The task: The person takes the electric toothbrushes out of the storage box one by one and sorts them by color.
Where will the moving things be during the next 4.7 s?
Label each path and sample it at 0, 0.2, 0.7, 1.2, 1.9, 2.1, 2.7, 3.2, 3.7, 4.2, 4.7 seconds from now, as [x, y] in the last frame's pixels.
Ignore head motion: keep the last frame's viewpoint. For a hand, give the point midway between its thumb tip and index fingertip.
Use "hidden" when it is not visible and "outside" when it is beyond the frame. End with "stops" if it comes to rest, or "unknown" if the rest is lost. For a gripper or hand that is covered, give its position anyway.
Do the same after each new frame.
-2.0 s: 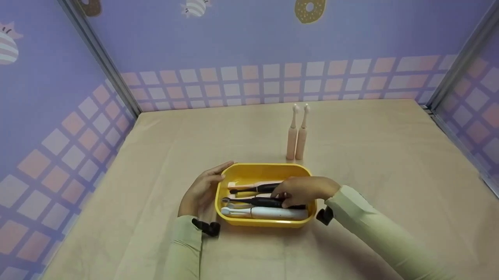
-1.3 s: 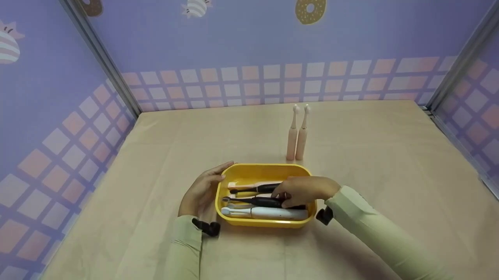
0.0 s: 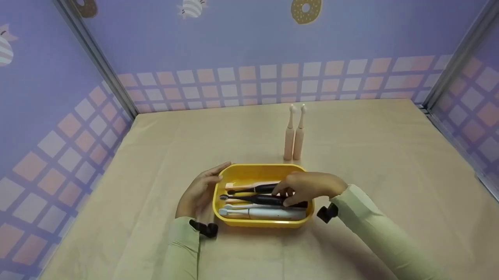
black electric toothbrush: [264, 200] [265, 198] [266, 196] [266, 192] [273, 176] [276, 169] [297, 149] [324, 135] [343, 130] [360, 128] [365, 129]
right hand: [276, 198] [278, 196] [278, 194] [279, 192] [285, 180] [287, 175] [301, 159] [321, 144] [338, 139] [353, 136] [359, 137]

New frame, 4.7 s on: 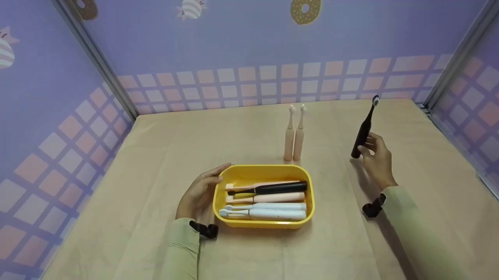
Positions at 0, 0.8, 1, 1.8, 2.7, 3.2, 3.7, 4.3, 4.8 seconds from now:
right hand: [359, 137] [363, 139] [364, 140] [362, 142] [363, 142] [362, 141] [367, 140] [365, 142] [346, 143]

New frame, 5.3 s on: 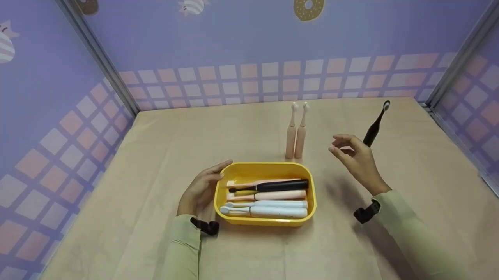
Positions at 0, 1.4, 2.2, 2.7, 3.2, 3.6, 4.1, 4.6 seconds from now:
right hand: [328, 140] [280, 160] [270, 177] [268, 181] [269, 183] stops

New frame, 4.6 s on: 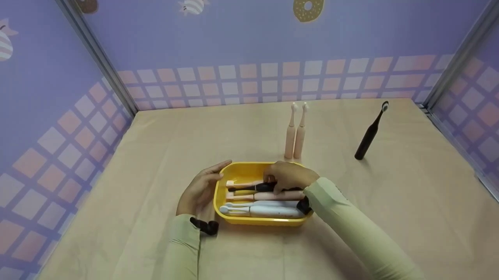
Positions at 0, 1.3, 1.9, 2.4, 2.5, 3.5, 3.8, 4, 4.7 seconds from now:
black electric toothbrush with silver ring: [267, 187] [267, 188] [267, 188] [266, 186] [267, 184] [270, 176] [271, 174] [273, 172] [280, 167]
right hand: [269, 186] [268, 185] [270, 187] [269, 186] [269, 184] [271, 176] [273, 173] [274, 173] [280, 169]

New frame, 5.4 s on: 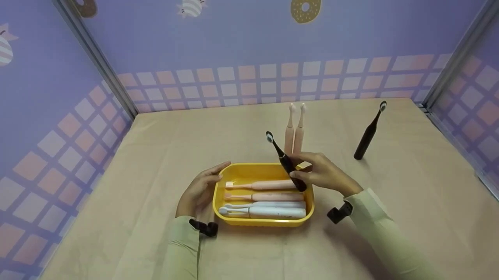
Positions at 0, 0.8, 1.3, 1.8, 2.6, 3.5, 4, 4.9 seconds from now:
black electric toothbrush with silver ring: [286, 163] [298, 150] [310, 143] [324, 139] [349, 136] [368, 139] [376, 139] [380, 138]
right hand: [284, 164] [295, 153] [305, 147] [318, 142] [342, 139] [362, 141] [368, 139] [372, 139]

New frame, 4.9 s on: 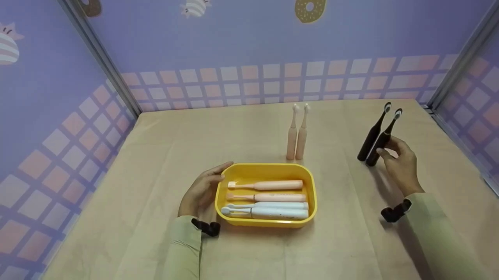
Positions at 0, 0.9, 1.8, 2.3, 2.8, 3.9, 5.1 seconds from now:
right hand: [376, 140] [376, 138] [378, 139] [386, 138] [382, 135] [335, 142] [289, 160]

